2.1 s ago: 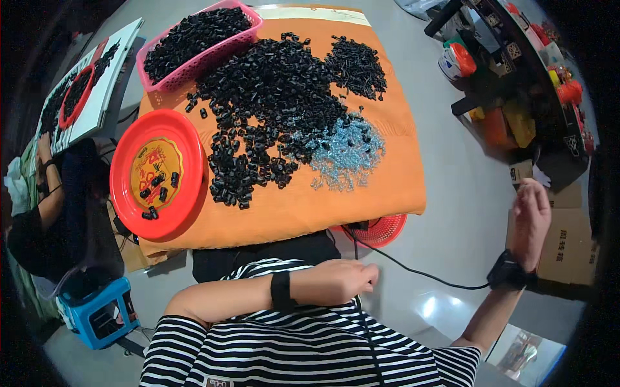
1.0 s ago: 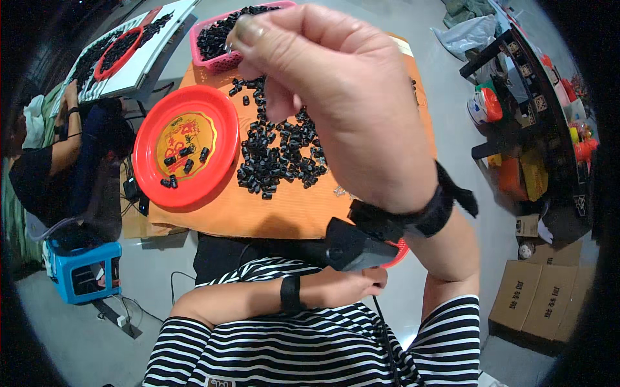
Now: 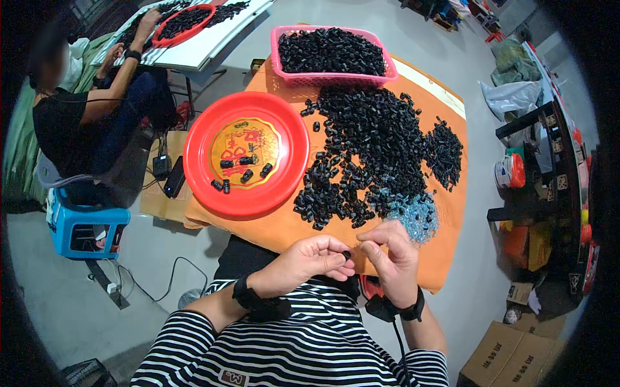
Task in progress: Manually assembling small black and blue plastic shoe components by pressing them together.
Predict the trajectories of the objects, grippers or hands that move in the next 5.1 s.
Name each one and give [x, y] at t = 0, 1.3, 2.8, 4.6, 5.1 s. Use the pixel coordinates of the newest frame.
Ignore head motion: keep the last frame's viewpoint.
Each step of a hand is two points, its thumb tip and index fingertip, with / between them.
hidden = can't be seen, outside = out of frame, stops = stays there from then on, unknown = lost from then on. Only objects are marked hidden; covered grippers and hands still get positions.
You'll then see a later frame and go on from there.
small black plastic shell: [347, 255] [341, 270] [346, 254] [351, 266] [337, 267]
left hand: [339, 253]/[349, 252] [338, 271]/[345, 270] [341, 255]/[350, 251] [345, 258]/[349, 272] [339, 255]/[347, 261]
right hand: [362, 245]/[362, 239] [404, 221]/[403, 214] [365, 248]/[361, 238] [340, 278]/[351, 259] [380, 226]/[375, 220]

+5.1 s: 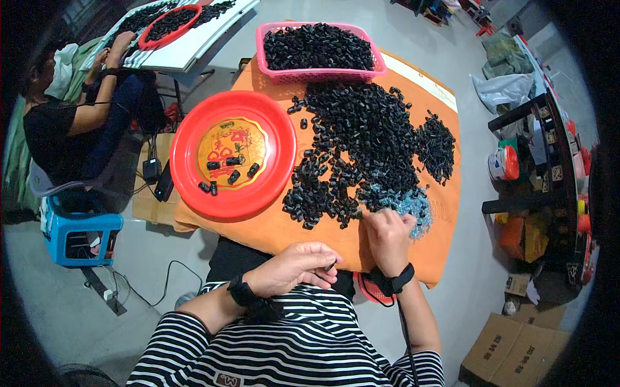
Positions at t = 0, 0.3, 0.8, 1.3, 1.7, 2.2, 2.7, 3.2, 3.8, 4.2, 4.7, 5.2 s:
round red plastic basket: [371, 288] [371, 288] [371, 288] [371, 288] [371, 288] [371, 288] [371, 288] [371, 288] [371, 288] [371, 288] [371, 288] [375, 276]
left hand: [330, 255]/[340, 261] [324, 248]/[334, 254] [241, 176]/[237, 157] [338, 268]/[343, 259] [342, 308]/[343, 303] [349, 318]/[354, 312] [364, 317]/[364, 310] [357, 316]/[354, 310] [369, 315]/[369, 299] [371, 299]/[363, 307] [368, 301]/[355, 306] [368, 290]/[359, 293]
right hand: [372, 224]/[367, 218] [376, 222]/[375, 217] [369, 221]/[367, 218] [389, 219]/[389, 210] [460, 242]/[459, 231] [486, 278]/[488, 266] [516, 259]/[517, 240] [529, 246]/[531, 232] [442, 293]/[443, 288] [402, 283]/[402, 280] [396, 289]/[403, 288] [379, 283]/[376, 288]

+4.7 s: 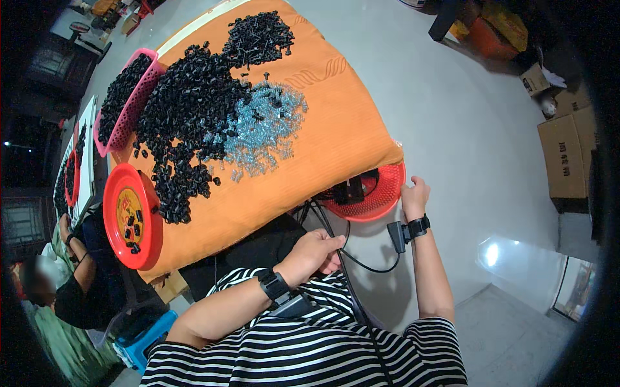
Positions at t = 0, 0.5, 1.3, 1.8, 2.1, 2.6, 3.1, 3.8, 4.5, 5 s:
round red plastic basket: [365, 192] [366, 192] [368, 192] [361, 205] stops
left hand: [343, 232]/[335, 247] [329, 221]/[320, 233] [339, 235]/[338, 208] [345, 250]/[352, 231] [351, 263]/[359, 254] [362, 258]/[369, 236] [261, 285]/[269, 281] [206, 197]/[204, 191] [201, 198]/[198, 194] [227, 225]/[226, 209]
right hand: [402, 185]/[412, 178] [386, 191]/[389, 198] [397, 180]/[398, 181] [407, 160]/[410, 166] [482, 114]/[475, 108] unknown

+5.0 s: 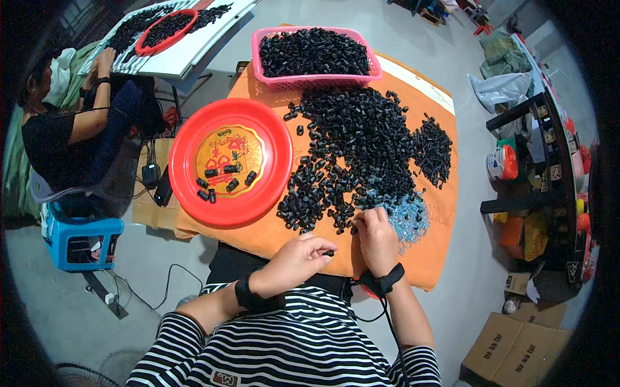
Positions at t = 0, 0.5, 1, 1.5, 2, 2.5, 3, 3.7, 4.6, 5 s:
small black plastic shell: [329, 253] [333, 256] [334, 259] [334, 259] [334, 260] [335, 252] [341, 253] [338, 258] [341, 255] [345, 258]
left hand: [330, 259]/[332, 244] [332, 261]/[336, 254] [334, 266]/[336, 260] [334, 264]/[338, 259] [334, 265]/[338, 260] [331, 252]/[340, 250] [336, 256]/[342, 251] [337, 262]/[341, 257] [337, 260]/[342, 254] [342, 259]/[345, 262]
right hand: [360, 221]/[362, 217] [368, 222]/[371, 217] [361, 222]/[363, 220] [369, 217]/[374, 214] [363, 218]/[367, 215] [371, 228]/[374, 220] [348, 255]/[348, 249] [357, 235]/[359, 229] [350, 257]/[352, 254] [346, 269]/[349, 258]

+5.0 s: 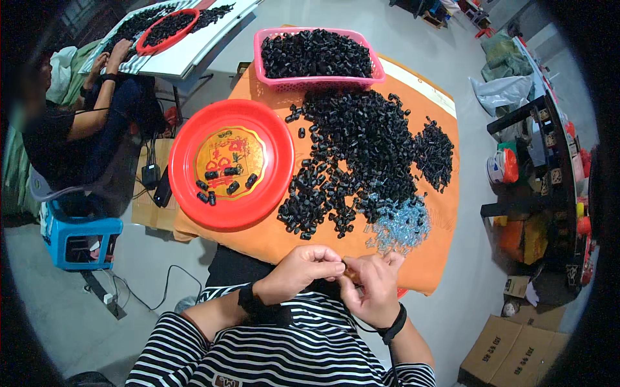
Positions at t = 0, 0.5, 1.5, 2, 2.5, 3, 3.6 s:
small black plastic shell: [344, 265] [340, 263] [334, 259] [224, 158] stops
left hand: [341, 266]/[344, 269] [334, 259]/[338, 267] [331, 262]/[333, 268] [292, 223]/[302, 224] [307, 246]/[307, 238] [320, 256]/[319, 248] [320, 265]/[324, 258]
right hand: [345, 276]/[347, 265] [329, 276]/[341, 257] [349, 259]/[357, 243] [371, 240]/[366, 234] [379, 245]/[379, 243] [396, 237]/[397, 228] [445, 266]/[445, 259]

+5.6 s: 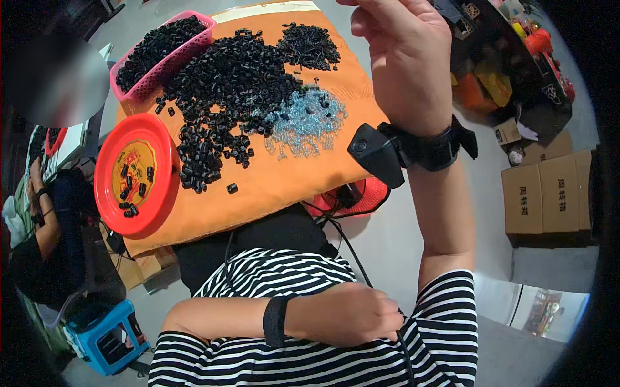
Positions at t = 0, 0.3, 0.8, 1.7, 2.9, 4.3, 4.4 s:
left hand: [390, 343]/[380, 326] [358, 348]/[343, 327] [330, 339]/[315, 325] [380, 349]/[372, 329] [383, 348]/[404, 337] [256, 208]/[265, 208] [258, 207]/[268, 207]
right hand: outside [376, 26]/[359, 18] [373, 70]/[360, 64] [287, 98]/[277, 93] [238, 118]/[229, 115] [288, 142]/[287, 137] [287, 149]/[285, 144]

